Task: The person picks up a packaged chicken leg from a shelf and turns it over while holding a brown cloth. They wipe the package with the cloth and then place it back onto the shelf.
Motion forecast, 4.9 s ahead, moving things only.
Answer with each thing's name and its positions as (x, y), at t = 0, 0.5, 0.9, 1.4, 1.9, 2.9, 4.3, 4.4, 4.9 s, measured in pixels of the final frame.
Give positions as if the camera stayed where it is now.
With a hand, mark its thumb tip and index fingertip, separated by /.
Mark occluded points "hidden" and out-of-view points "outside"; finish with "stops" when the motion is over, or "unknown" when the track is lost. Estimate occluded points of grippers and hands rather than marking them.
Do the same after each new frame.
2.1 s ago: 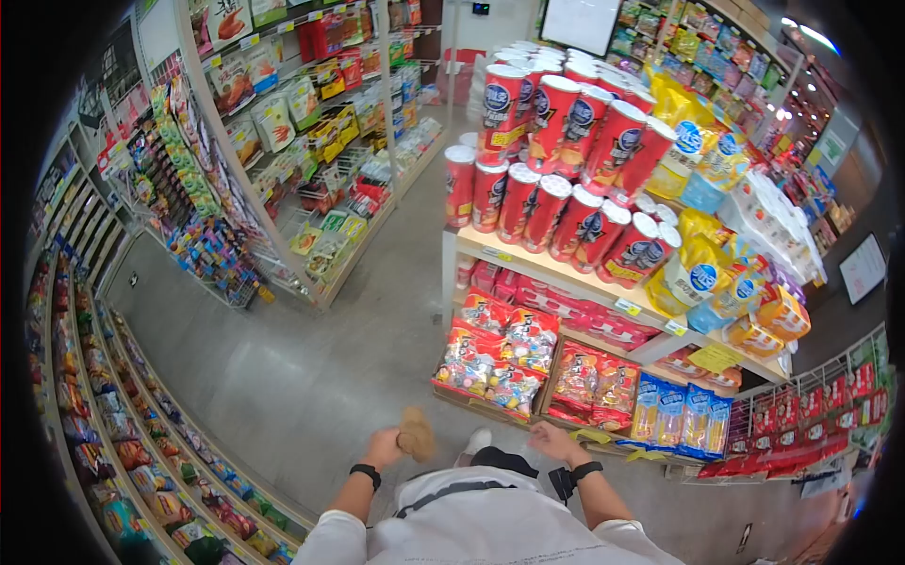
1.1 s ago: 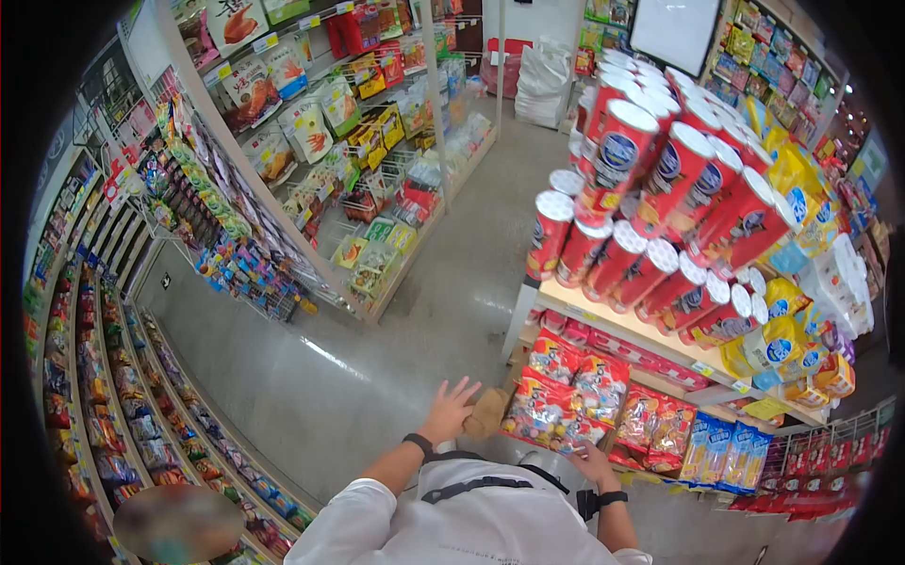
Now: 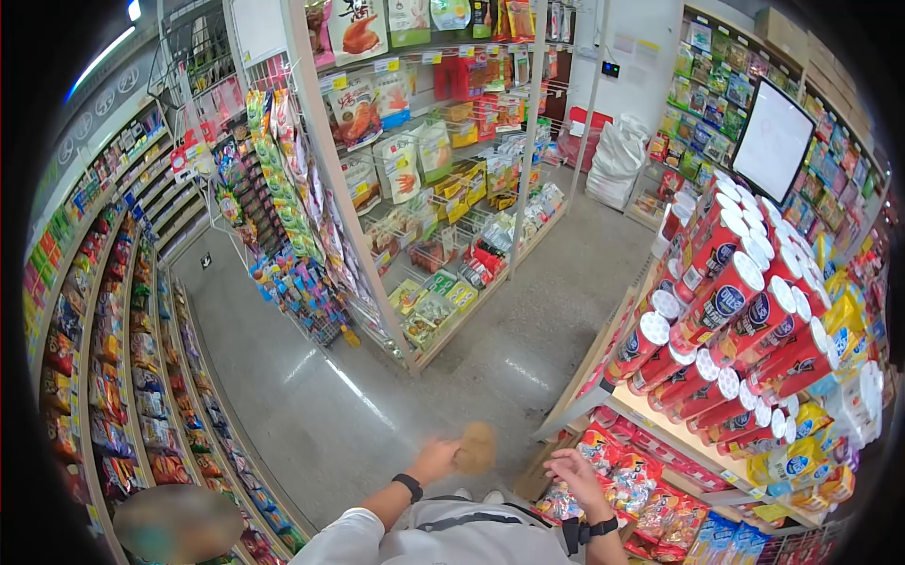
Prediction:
brown cloth: (477, 446) (466, 440) (389, 402) (371, 344) (435, 256) (409, 261) (439, 215) stops
left hand: (457, 464)/(464, 452) (455, 451)/(456, 437) (384, 411)/(384, 399) (363, 355)/(360, 347) (425, 266)/(422, 258) (408, 279)/(402, 271) (445, 222)/(430, 221) stops
right hand: (556, 464)/(554, 456) (534, 469)/(546, 460) (439, 393)/(452, 382) (393, 315)/(400, 304) (447, 237)/(446, 231) (425, 261)/(401, 237) (449, 209)/(442, 206) stops

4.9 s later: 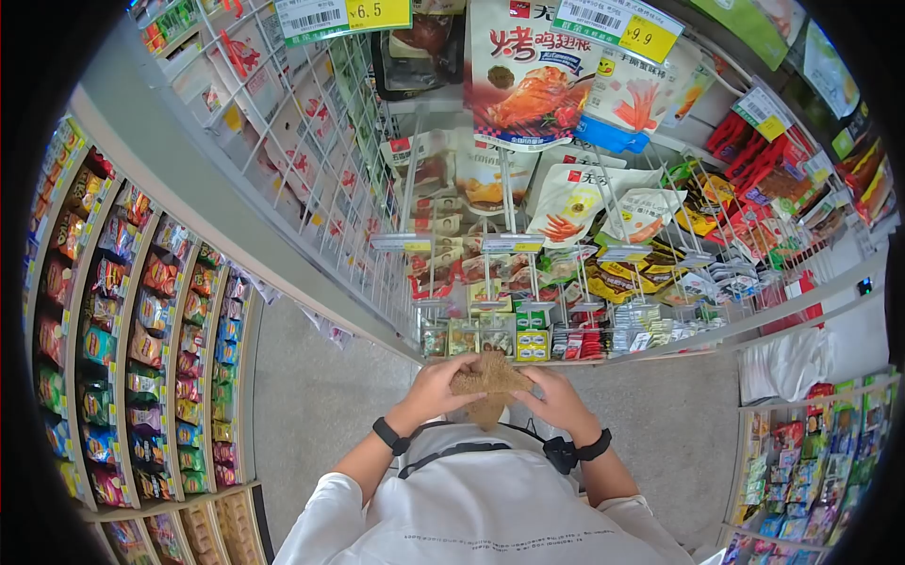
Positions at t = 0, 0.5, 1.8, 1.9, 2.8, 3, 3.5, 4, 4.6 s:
brown cloth: (491, 381) (484, 393) (490, 353) (489, 353) (492, 354) (488, 365) (490, 370) (488, 356) (486, 357)
left hand: (483, 392)/(475, 369) (472, 403)/(470, 381) (422, 366)/(421, 346) (423, 365)/(421, 346) (418, 362)/(419, 345) (417, 361)/(419, 345) (425, 367)/(426, 352) (418, 359)/(417, 345) (422, 357)/(421, 349)
right hand: (515, 396)/(517, 374) (512, 404)/(512, 386) (563, 365)/(569, 350) (562, 364)/(568, 347) (564, 357)/(572, 338) (565, 353)/(570, 339) (549, 368)/(548, 342) (552, 361)/(554, 344) (553, 350)/(556, 343)

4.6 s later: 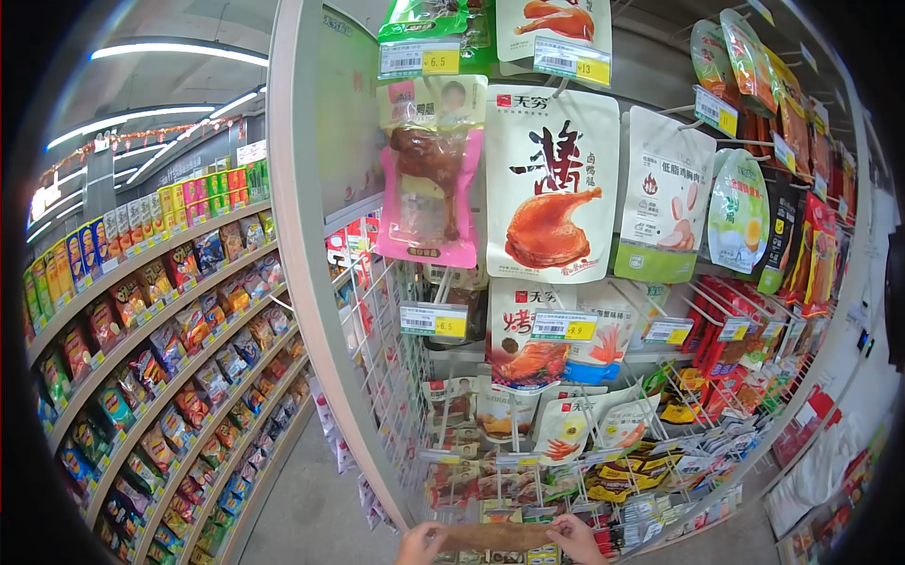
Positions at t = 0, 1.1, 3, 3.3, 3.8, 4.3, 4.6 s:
brown cloth: (496, 537) (481, 555) hidden outside (424, 560) hidden hidden
pink packaged chicken leg: (430, 169) (430, 169) hidden (542, 166) (484, 491) (447, 548) (468, 554)
left hand: (445, 534)/(444, 529) outside/(477, 550) unknown
right hand: (550, 531)/(553, 526) (496, 551)/(492, 540) unknown

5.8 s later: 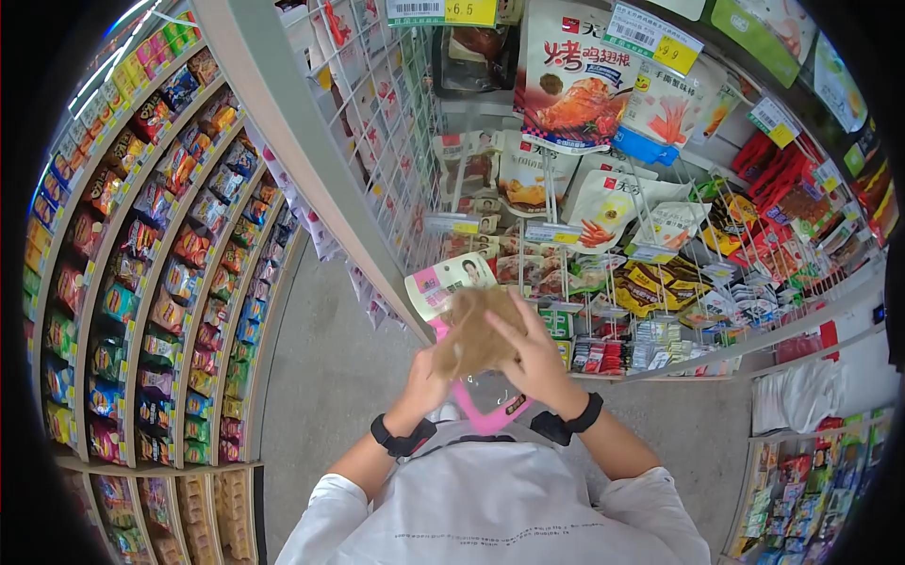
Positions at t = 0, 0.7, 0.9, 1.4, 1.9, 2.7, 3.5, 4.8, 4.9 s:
brown cloth: (477, 332) (554, 311) (558, 314) (553, 314) (540, 326) (458, 336) (455, 343) (569, 345) (571, 345)
pink packaged chicken leg: (468, 343) (474, 329) (478, 324) (486, 323) (470, 324) (527, 312) (530, 326) (514, 338) (514, 337)
left hand: (460, 354)/(465, 352) (442, 333)/(457, 339) (455, 338)/(461, 340) (468, 382)/(474, 351) (462, 359)/(475, 346) (513, 409)/(515, 340) (508, 417)/(515, 348) (480, 407)/(513, 384) (483, 416)/(514, 390)
right hand: (501, 356)/(486, 314) (518, 359)/(517, 327) (521, 354)/(521, 327) (526, 346)/(538, 314) (528, 346)/(542, 314) (526, 357)/(503, 331) (502, 358)/(506, 327) (540, 352)/(552, 317) (540, 351)/(552, 317)

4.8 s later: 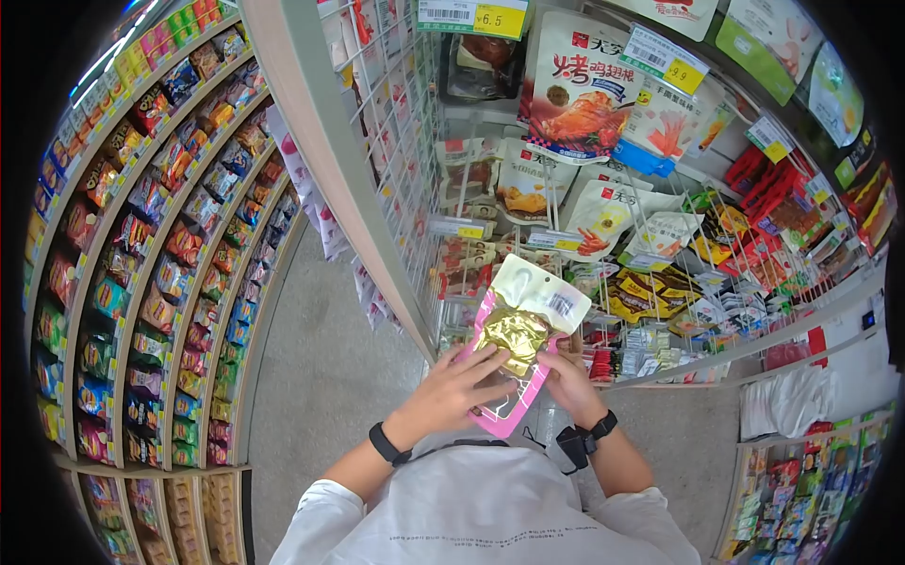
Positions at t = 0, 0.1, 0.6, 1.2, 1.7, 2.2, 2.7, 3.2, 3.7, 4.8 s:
brown cloth: (568, 349) (570, 349) (563, 344) (553, 350) (523, 352) (547, 335) (517, 361) (557, 331) (535, 344) (507, 375)
pink packaged chicken leg: (516, 342) (516, 340) (502, 350) (470, 349) (482, 351) (493, 351) (480, 345) (497, 356) (484, 362) (476, 333)
left hand: (483, 409)/(516, 386) (486, 418)/(517, 392) (475, 374)/(463, 342) (464, 368)/(460, 364) (485, 376)/(483, 358) (484, 380)/(481, 353) (481, 378)/(481, 343) (489, 383)/(491, 350) (491, 384)/(492, 354) (470, 362)/(464, 327)
right hand: (541, 355)/(551, 321) (541, 355)/(552, 321) (533, 362)/(550, 315) (556, 344)/(576, 311) (503, 375)/(520, 327) (528, 349)/(556, 312) (512, 373)/(506, 354) (532, 347)/(562, 313) (515, 363)/(527, 327) (512, 392)/(499, 369)

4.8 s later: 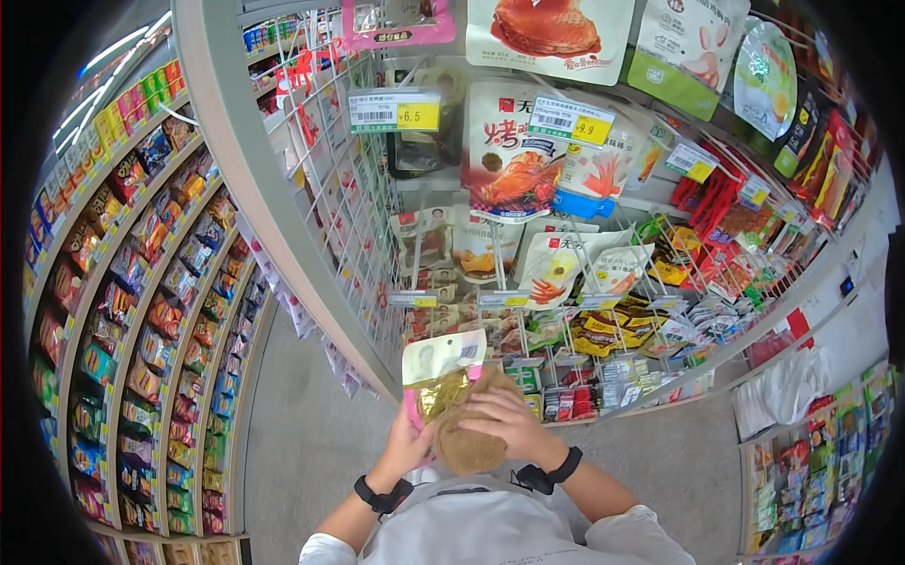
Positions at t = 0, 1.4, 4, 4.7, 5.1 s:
brown cloth: (474, 427) (466, 396) (426, 425) (429, 426) (435, 418)
pink packaged chicken leg: (441, 391) (455, 381) (409, 394) (407, 400) (414, 386)
left hand: (439, 419)/(430, 387) (444, 426)/(450, 411) (422, 440)/(418, 438) (422, 444)/(417, 437) (429, 438)/(424, 427)
right hand: (481, 441)/(464, 422) (492, 428)/(491, 397) (759, 556)/(754, 551) outside (563, 521)/(563, 501)

